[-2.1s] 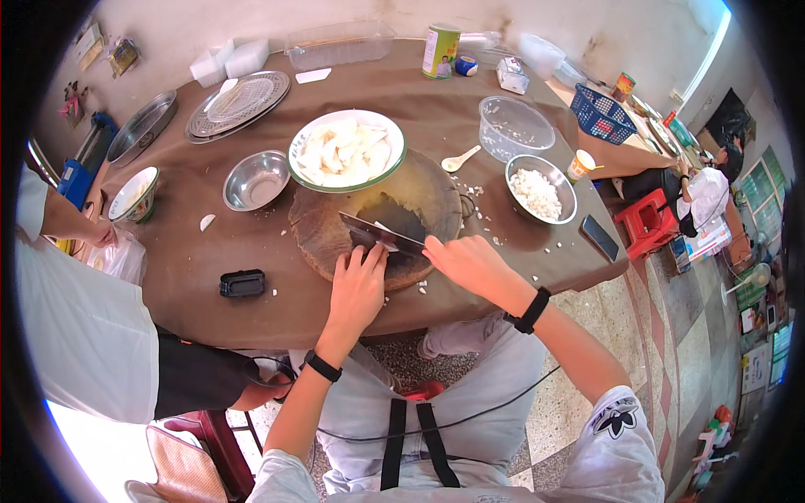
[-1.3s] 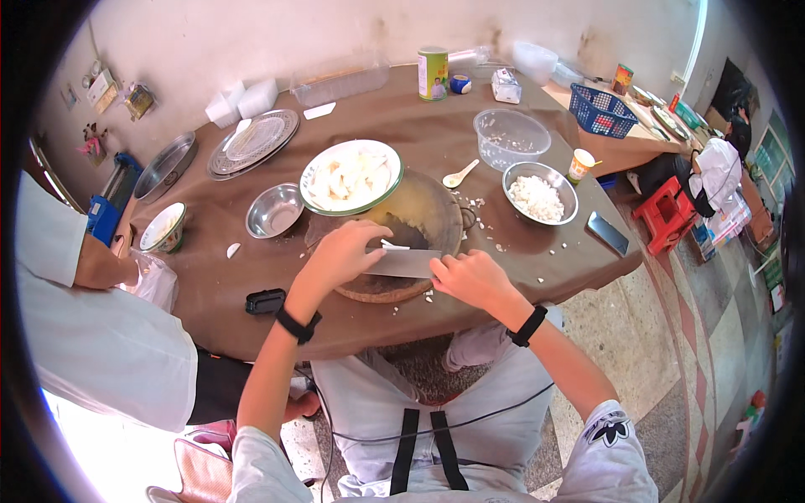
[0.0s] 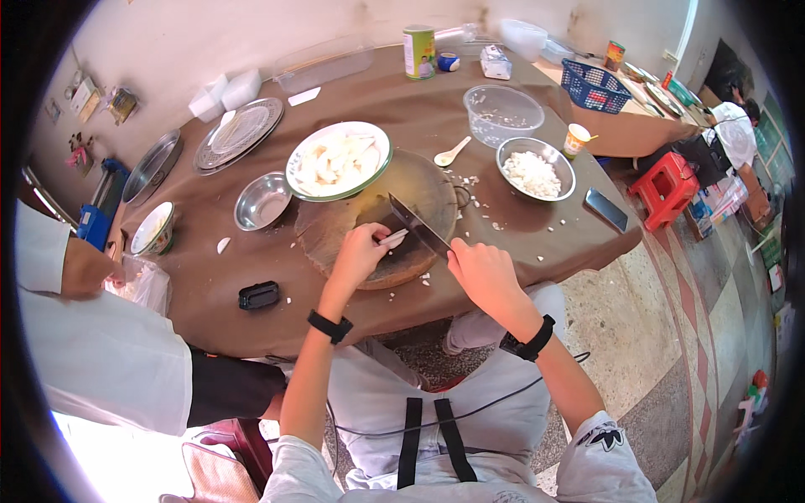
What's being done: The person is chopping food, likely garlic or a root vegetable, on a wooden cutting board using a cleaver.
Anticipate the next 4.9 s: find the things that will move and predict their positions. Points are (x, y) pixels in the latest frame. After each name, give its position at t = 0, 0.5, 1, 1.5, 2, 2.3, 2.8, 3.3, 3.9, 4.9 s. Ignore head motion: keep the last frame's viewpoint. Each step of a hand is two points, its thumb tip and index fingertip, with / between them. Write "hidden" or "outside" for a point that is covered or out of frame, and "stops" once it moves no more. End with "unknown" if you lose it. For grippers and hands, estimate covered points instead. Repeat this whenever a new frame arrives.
steel cleaver with black handle: (420, 228) (410, 223) (413, 225) (412, 223) (412, 230) (398, 221) (403, 229) (398, 223) (392, 235) (434, 238)
right hand: (448, 254)/(460, 258) (441, 252)/(454, 253) (443, 257)/(453, 251) (443, 254)/(453, 251) (446, 258)/(459, 258) (432, 247)/(444, 245) (443, 255)/(455, 254) (436, 249)/(449, 247) (431, 257)/(441, 255) (453, 258)/(454, 273)

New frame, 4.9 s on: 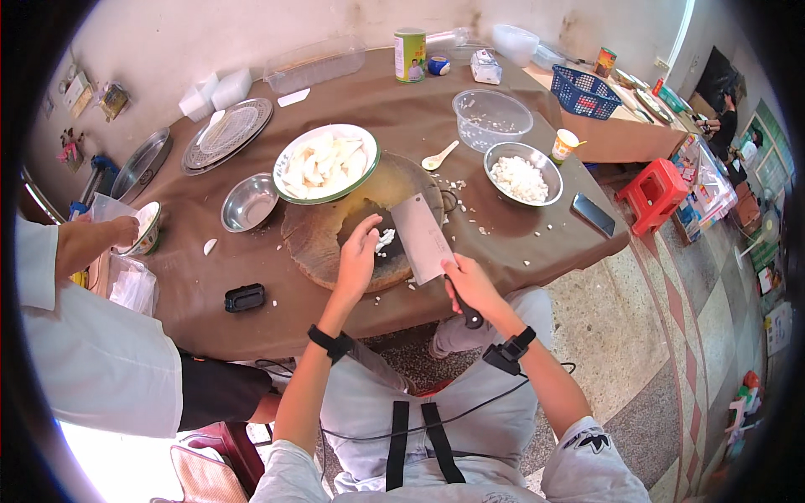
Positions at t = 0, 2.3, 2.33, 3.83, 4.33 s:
steel cleaver with black handle: (424, 241) (552, 158) (550, 159) (477, 249) (401, 232)
white vegetable slice: hidden hidden hidden (354, 155) (387, 255)
left hand: (378, 234)/(381, 222) (526, 164)/(526, 159) (524, 166)/(524, 161) (352, 164)/(353, 157) (382, 267)/(380, 259)
right hand: (442, 262)/(443, 277) (560, 180)/(559, 193) (559, 180)/(559, 192) (500, 297)/(504, 315) (434, 256)/(446, 259)

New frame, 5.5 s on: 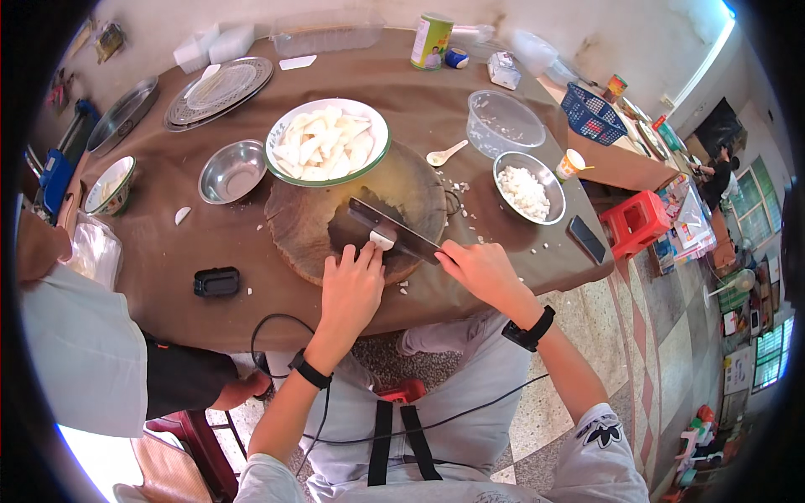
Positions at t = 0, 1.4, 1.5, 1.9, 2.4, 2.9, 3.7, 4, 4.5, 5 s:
steel cleaver with black handle: (398, 233) (383, 235) (375, 233) (367, 231) (377, 254) (421, 275) (407, 224) (400, 212) (406, 230) (403, 222)
left hand: (379, 271)/(377, 248) (377, 274)/(378, 251) (377, 275)/(377, 252) (377, 271)/(376, 252) (377, 236)/(380, 220) (374, 234)/(373, 227) (382, 250)/(383, 237) stops
right hand: (439, 257)/(453, 257) (429, 256)/(446, 252) (419, 254)/(437, 248) (409, 245)/(426, 242) (428, 267)/(437, 259) (479, 291)/(481, 288) (430, 259)/(442, 265) (427, 251)/(438, 252) (439, 268)/(450, 274) (434, 253)/(446, 257)

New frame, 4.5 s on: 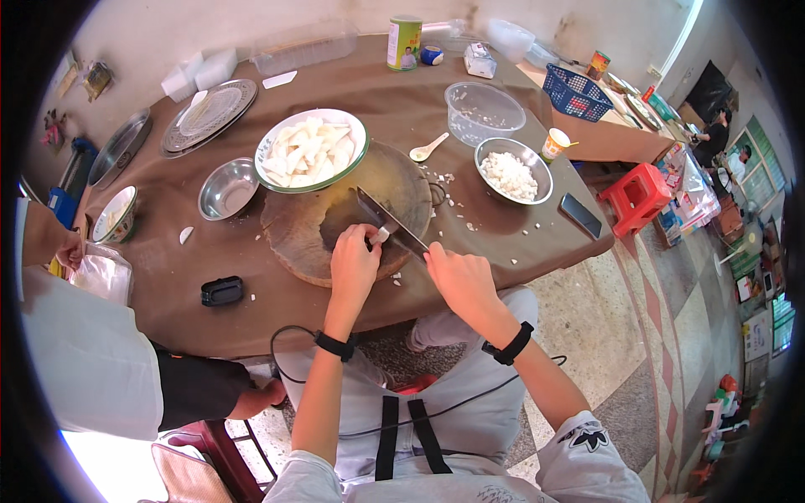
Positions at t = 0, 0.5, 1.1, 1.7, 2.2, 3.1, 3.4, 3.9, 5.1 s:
steel cleaver with black handle: (392, 224) (390, 216) (380, 220) (377, 229) (358, 221) (397, 235) (392, 237) (489, 206) (499, 487)
left hand: (377, 242)/(372, 232) (377, 243)/(372, 236) (373, 245)/(370, 241) (369, 247)/(368, 242) (371, 254)/(371, 244) (358, 208)/(374, 203) (359, 207)/(378, 205) (494, 199)/(494, 165) (285, 165)/(280, 141)
right hand: (428, 257)/(440, 261) (422, 243)/(434, 246) (416, 241)/(433, 241) (422, 250)/(437, 249) (413, 247)/(421, 245) (409, 267)/(404, 276) (403, 268)/(396, 279) (498, 224)/(488, 235) (544, 491)/(606, 423)

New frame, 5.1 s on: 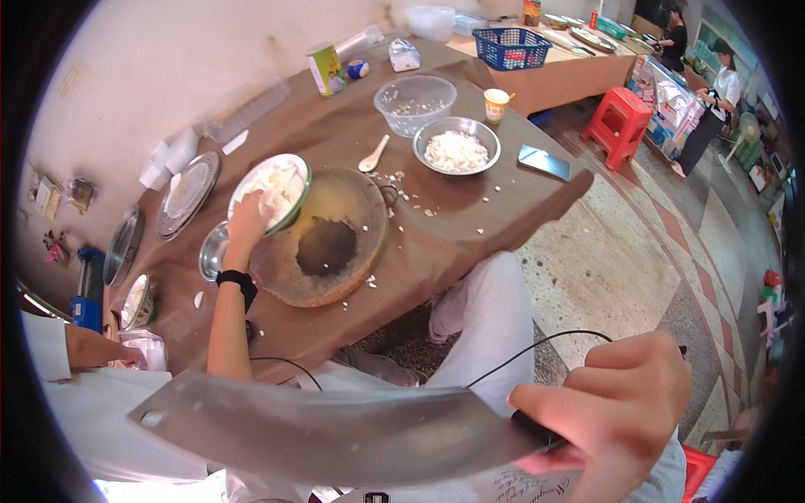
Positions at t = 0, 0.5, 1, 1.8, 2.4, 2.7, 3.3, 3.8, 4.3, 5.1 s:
steel cleaver with black handle: (346, 434) (343, 359) (463, 243) (517, 272) (526, 266) (497, 257) (388, 230) (374, 226) (370, 235) (375, 234)
left hand: (270, 210)/(261, 192) (280, 189)/(276, 183) (355, 245)/(350, 236) (372, 221)/(369, 218) (460, 144)/(455, 128) (353, 228)/(353, 211) (356, 252)/(356, 238) (368, 261)/(360, 247) stops
right hand: (449, 461)/(467, 385) (523, 396)/(495, 348) (499, 282)/(499, 251) (538, 313)/(545, 285) (541, 320)/(549, 292) (525, 303)/(520, 309) (418, 250)/(424, 247) (410, 237)/(417, 230) (410, 252)/(416, 247) (414, 254)/(424, 249)

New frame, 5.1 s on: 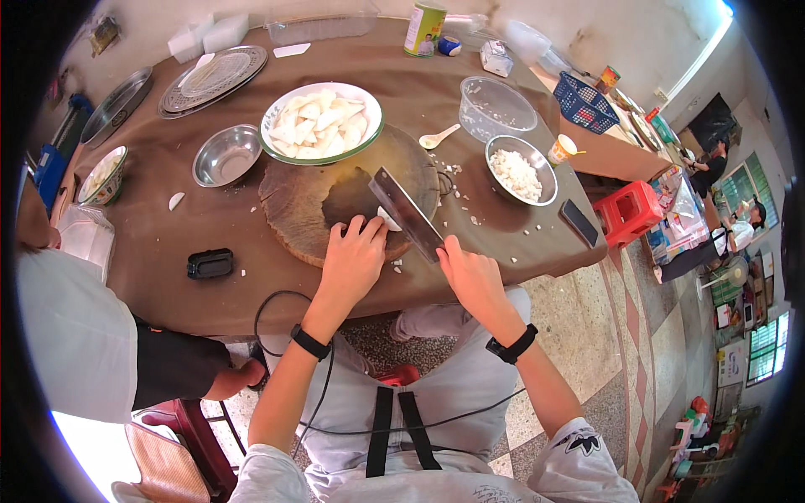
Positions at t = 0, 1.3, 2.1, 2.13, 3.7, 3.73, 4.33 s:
steel cleaver with black handle: (406, 216) (364, 194) (382, 228) (383, 228) (442, 225) (437, 221) (406, 211)
white vegetable slice: (389, 220) (383, 222) (384, 199) (384, 193) (382, 217) stops
left hand: (380, 245)/(382, 227) (374, 243)/(379, 227) (373, 206)/(372, 204) (373, 200)/(374, 198) (381, 222)/(372, 214) (381, 222)/(372, 213) (373, 228)/(370, 219)
right hand: (440, 254)/(452, 253) (407, 222)/(409, 215) (436, 242)/(439, 241) (436, 243)/(438, 242) (472, 259)/(481, 264) (467, 255)/(477, 260) (436, 246)/(446, 246)

